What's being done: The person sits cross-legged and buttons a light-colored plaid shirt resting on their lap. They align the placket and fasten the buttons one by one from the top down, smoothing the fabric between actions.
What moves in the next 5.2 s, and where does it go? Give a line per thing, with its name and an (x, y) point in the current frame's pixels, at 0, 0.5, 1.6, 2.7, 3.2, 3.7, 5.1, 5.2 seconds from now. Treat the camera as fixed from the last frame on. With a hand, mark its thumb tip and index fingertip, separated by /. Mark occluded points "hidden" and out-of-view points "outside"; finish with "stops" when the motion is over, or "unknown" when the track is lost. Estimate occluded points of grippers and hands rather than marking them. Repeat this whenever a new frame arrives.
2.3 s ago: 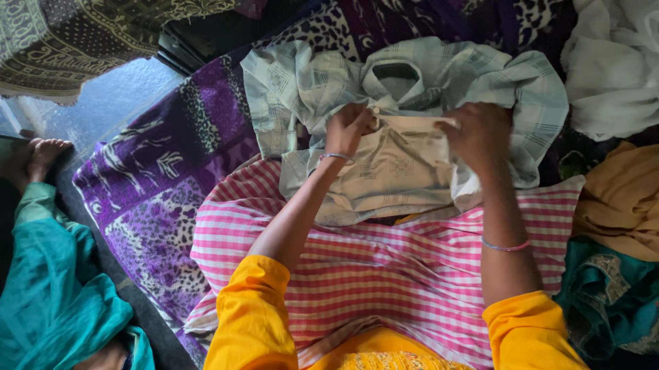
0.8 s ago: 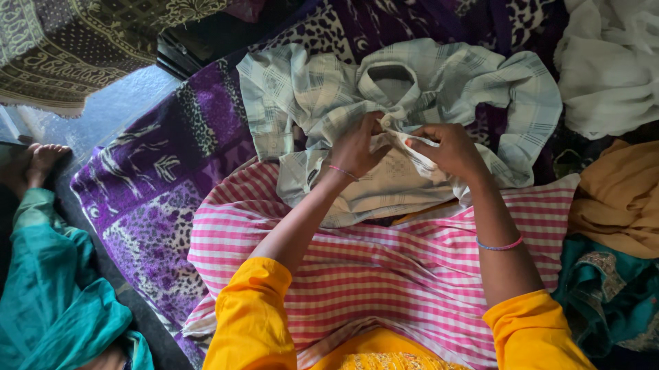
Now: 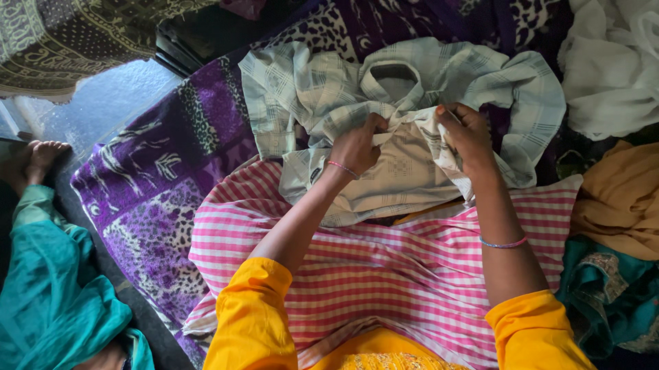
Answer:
left hand: (380, 145)/(380, 124) (367, 113)/(358, 108) (350, 107)/(345, 103) (389, 148)/(388, 141) (375, 128)/(374, 119) (388, 140)/(387, 135) (384, 138)/(383, 132) (382, 138)/(383, 132)
right hand: (439, 111)/(437, 117) (426, 124)/(437, 119) (393, 159)/(399, 158) (393, 138)/(399, 147) (392, 137)/(396, 145) (392, 136)/(397, 139) stops

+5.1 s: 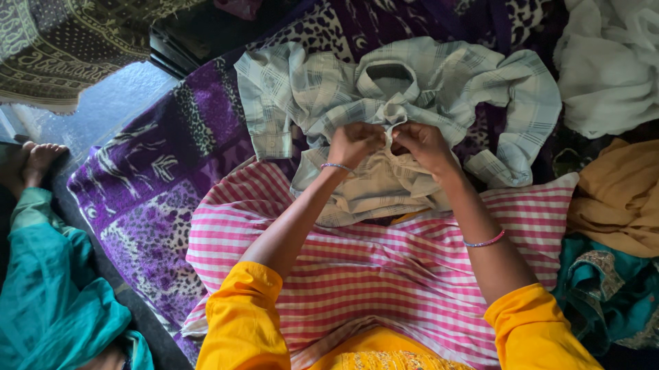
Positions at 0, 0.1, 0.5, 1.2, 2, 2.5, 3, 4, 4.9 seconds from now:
left hand: (381, 138)/(381, 132) (380, 138)/(381, 132) (382, 143)/(381, 137) (386, 143)/(380, 141) (383, 142)/(378, 131) (382, 142)/(375, 126) (383, 142)/(374, 119) (382, 143)/(369, 127) (382, 143)/(373, 129)
right hand: (395, 133)/(390, 136) (395, 135)/(390, 136) (393, 141)/(391, 140) (390, 146)/(394, 143) (389, 148)/(393, 144) (390, 144)/(395, 142) (388, 145)/(393, 141) (386, 146)/(392, 141) (389, 139)/(391, 140)

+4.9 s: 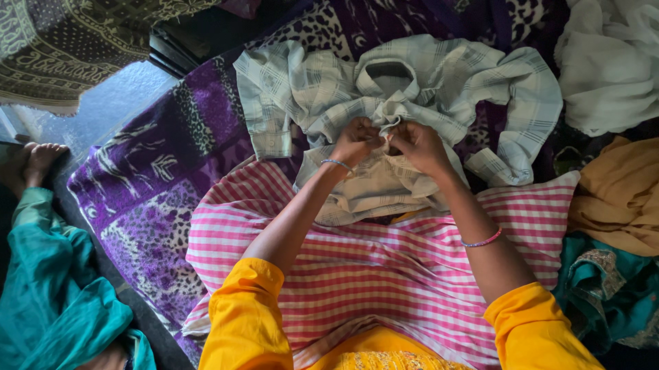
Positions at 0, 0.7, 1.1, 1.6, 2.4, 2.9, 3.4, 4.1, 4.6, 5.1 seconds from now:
left hand: (382, 140)/(373, 127) (383, 145)/(376, 130) (383, 148)/(376, 132) (384, 148)/(377, 132) (376, 135)/(368, 119) (373, 157)/(380, 127) (357, 125)/(365, 120) (358, 116)/(342, 111) (382, 146)/(373, 143) (384, 172)/(382, 164)
right hand: (389, 136)/(390, 138) (387, 144)/(394, 141) (387, 143)/(393, 140) (389, 141)/(394, 140) (386, 143)/(389, 134) (395, 159)/(405, 150) (418, 166)/(425, 159) (428, 136)/(430, 141) (449, 103)/(454, 110) (447, 105)/(449, 110)

